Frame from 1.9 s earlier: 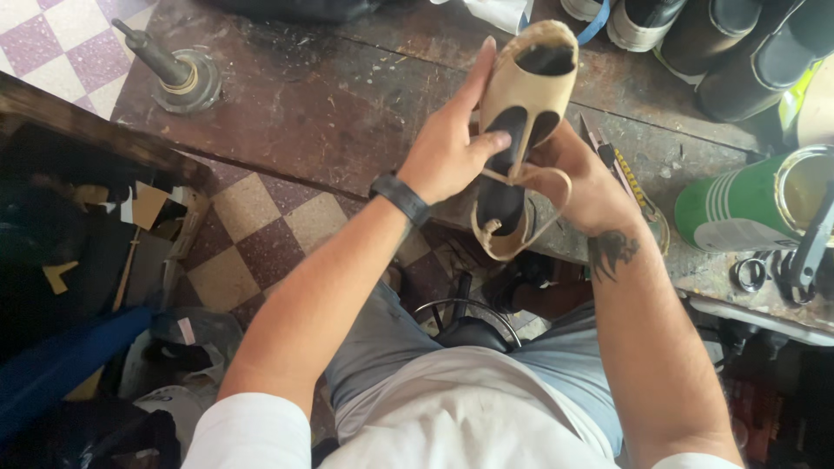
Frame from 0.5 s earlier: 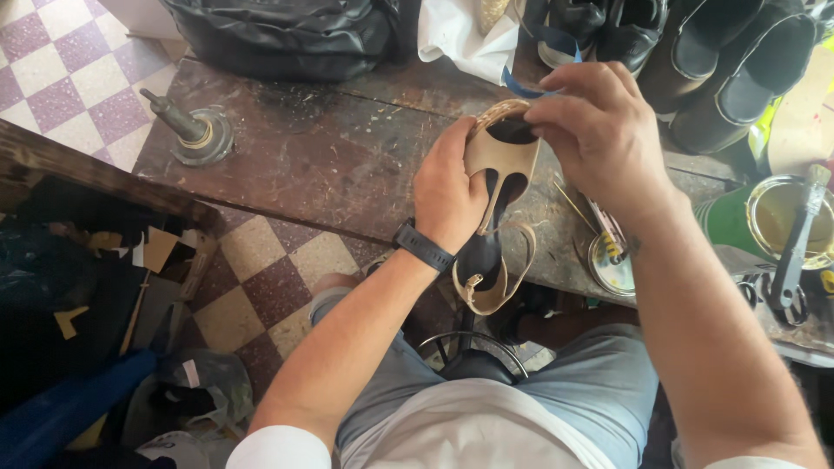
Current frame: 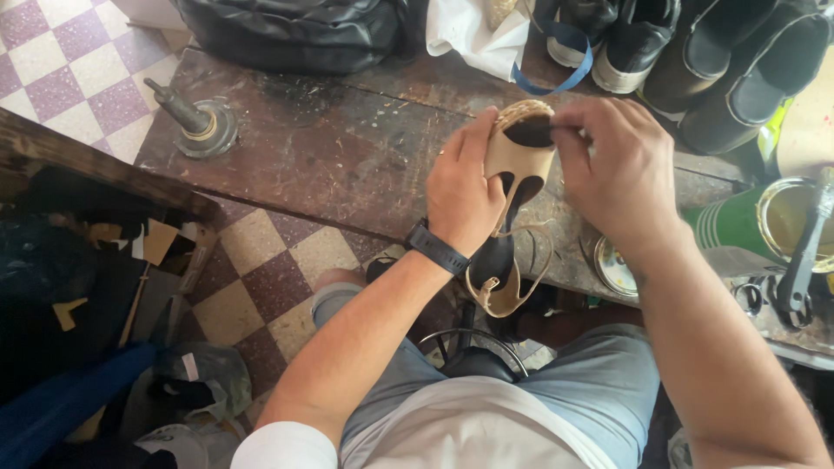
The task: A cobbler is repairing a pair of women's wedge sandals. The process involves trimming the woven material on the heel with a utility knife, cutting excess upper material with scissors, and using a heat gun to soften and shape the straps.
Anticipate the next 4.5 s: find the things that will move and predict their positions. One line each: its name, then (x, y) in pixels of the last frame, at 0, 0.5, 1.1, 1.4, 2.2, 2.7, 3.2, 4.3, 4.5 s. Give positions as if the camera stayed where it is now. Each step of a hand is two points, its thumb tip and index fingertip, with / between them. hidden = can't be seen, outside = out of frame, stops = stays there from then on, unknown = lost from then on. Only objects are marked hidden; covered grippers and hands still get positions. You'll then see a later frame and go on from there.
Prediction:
left hand: (483, 179)/(492, 111) (485, 178)/(490, 113) (490, 176)/(495, 114) (492, 178)/(495, 115) (524, 153)/(516, 97) (512, 131)/(515, 102) (507, 118)/(512, 98) (472, 174)/(485, 111) (486, 169)/(476, 104)
right hand: (569, 132)/(561, 119) (548, 135)/(582, 89) (522, 129)/(535, 124) (527, 114)/(541, 113) (529, 145)/(538, 104) (526, 134)/(532, 104) (572, 119)/(541, 97) (538, 162)/(550, 88) (501, 183)/(545, 122)

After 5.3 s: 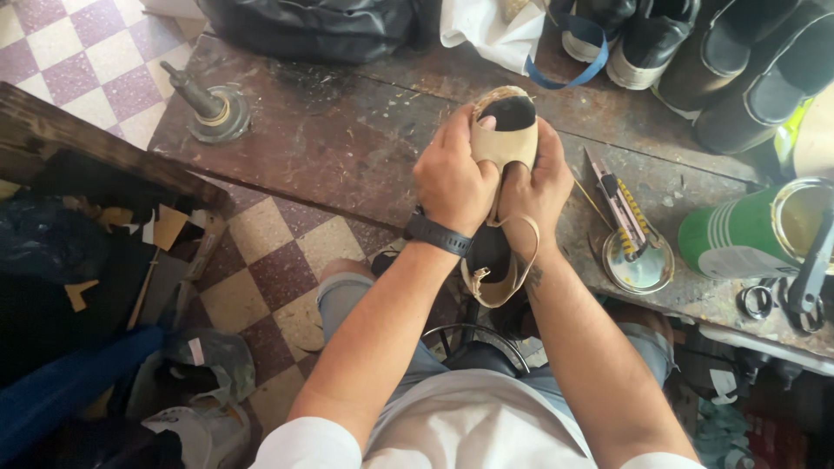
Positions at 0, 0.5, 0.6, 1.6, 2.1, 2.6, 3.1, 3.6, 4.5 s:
beige wedge sandal: (499, 193) (500, 190) (498, 192) (507, 185) (498, 172) (478, 171) (486, 179) (490, 186) (487, 188)
yellow and black utility knife: (619, 208) (619, 208) (619, 208) (619, 208) (619, 208) (619, 208) (619, 208) (622, 194) (539, 211)
left hand: (489, 125)/(472, 105) (478, 173)/(477, 92) (478, 179)/(474, 95) (492, 155)/(469, 112) (487, 153)/(446, 110) (442, 165)/(411, 136) (490, 174)/(499, 135) (495, 150)/(504, 149) (488, 158)/(489, 174)
right hand: (522, 163)/(527, 114) (517, 166)/(519, 114) (505, 170)/(522, 112) (490, 208)/(501, 143) (521, 222)/(493, 189) (524, 164)/(520, 146) (528, 188)/(524, 170) (626, 217)/(637, 195) (545, 237)/(545, 203)

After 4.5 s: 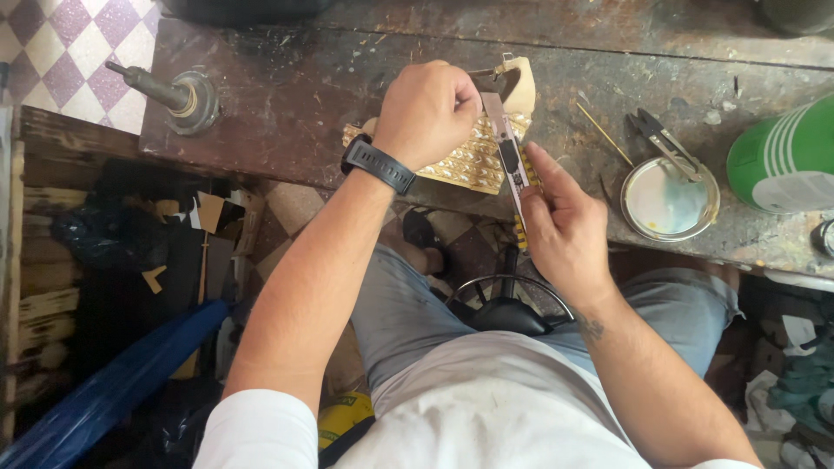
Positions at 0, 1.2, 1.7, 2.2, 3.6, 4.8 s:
right hand: (532, 191)/(531, 150) (529, 187)/(521, 148) (523, 184)/(515, 146) (523, 186)/(513, 149) (515, 186)/(506, 149) (512, 184)/(507, 145)

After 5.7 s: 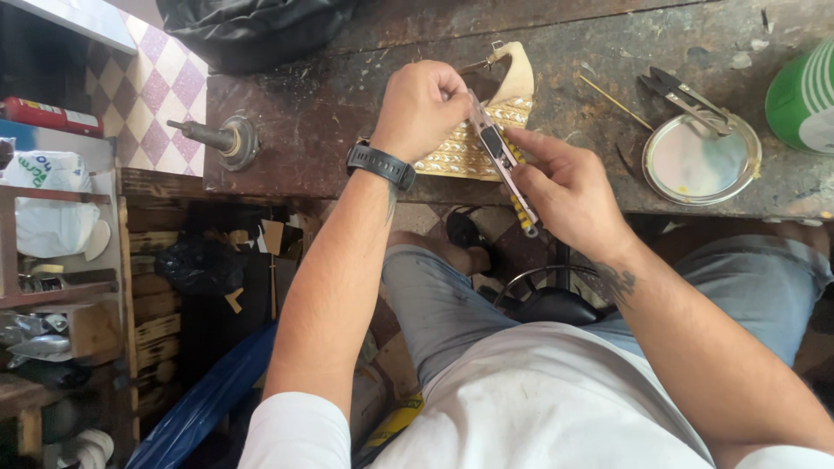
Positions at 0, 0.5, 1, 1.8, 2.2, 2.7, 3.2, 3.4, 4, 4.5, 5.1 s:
beige wedge sandal: (465, 126) (466, 127) (466, 126) (464, 127) (466, 126) (462, 124) (447, 133) (447, 133) (441, 131) (447, 169) (445, 177)
yellow and black utility knife: (502, 156) (499, 161) (496, 167) (492, 169) (494, 176) (509, 203) (617, 93) (603, 84) (595, 114) stops
left hand: (456, 101)/(462, 116) (462, 101)/(461, 112) (467, 99)/(462, 105) (462, 96)/(459, 106) (465, 94)/(457, 103) (459, 80)/(454, 90) (422, 220)/(432, 218) (415, 246)/(431, 238) (424, 250)/(446, 258) (379, 238)/(362, 211) (425, 177)/(366, 96)
right hand: (517, 171)/(504, 135) (517, 177)/(500, 140) (509, 176)/(496, 142) (510, 180)/(492, 143) (509, 183)/(494, 149) (527, 210)/(502, 176) (631, 118)/(633, 89) (559, 117)/(568, 85) (450, 183)/(439, 130) (461, 214)/(445, 210) (462, 154)/(460, 123)

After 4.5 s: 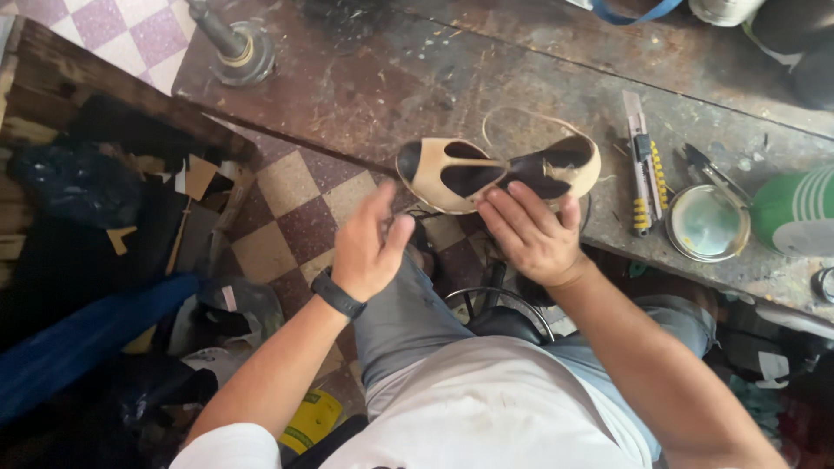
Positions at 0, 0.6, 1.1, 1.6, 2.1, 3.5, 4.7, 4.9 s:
beige wedge sandal: (498, 169) (503, 177) (524, 187) (484, 185) (456, 151) (485, 135) (479, 142) (479, 142)
yellow and black utility knife: (644, 167) (644, 167) (644, 167) (636, 158) (626, 153) (533, 152) (541, 166) (541, 170)
left hand: (410, 216)/(391, 183) (465, 170)/(458, 68) (504, 159)/(505, 84) (506, 145)/(512, 94) (481, 111)/(483, 109) (472, 110)/(471, 128) stops
right hand: (490, 217)/(478, 209) (530, 160)/(536, 131) (507, 179)/(496, 156) (620, 174)/(645, 149) (602, 164)/(624, 142) (546, 168)/(536, 132) (551, 164)/(523, 135) (548, 169)/(516, 144)

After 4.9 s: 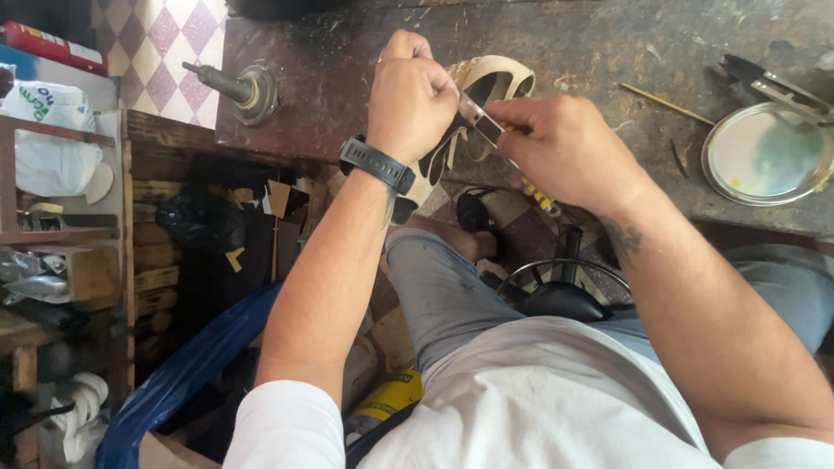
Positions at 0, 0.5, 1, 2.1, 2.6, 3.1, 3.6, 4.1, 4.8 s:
beige wedge sandal: (463, 120) (460, 123) (459, 122) (456, 121) (460, 120) (439, 127) (426, 130) (428, 125) (410, 252)
yellow and black utility knife: (503, 143) (494, 145) (486, 174) (450, 190) (457, 196) (649, 98) (678, 88) stops
left hand: (441, 90)/(447, 111) (446, 87)/(436, 113) (447, 86)/(442, 110) (450, 80)/(448, 98) (459, 74)/(460, 86) (310, 126)/(323, 125) (394, 207)/(373, 198) (401, 212)/(382, 226) (263, 217)/(349, 154)
right hand: (512, 139)/(479, 118) (508, 149)/(482, 117) (495, 166)/(475, 135) (455, 183)/(456, 150) (460, 191)/(451, 157) (657, 111)/(663, 68) (430, 111)/(443, 69) (458, 97)/(438, 70) (459, 273)/(445, 270)

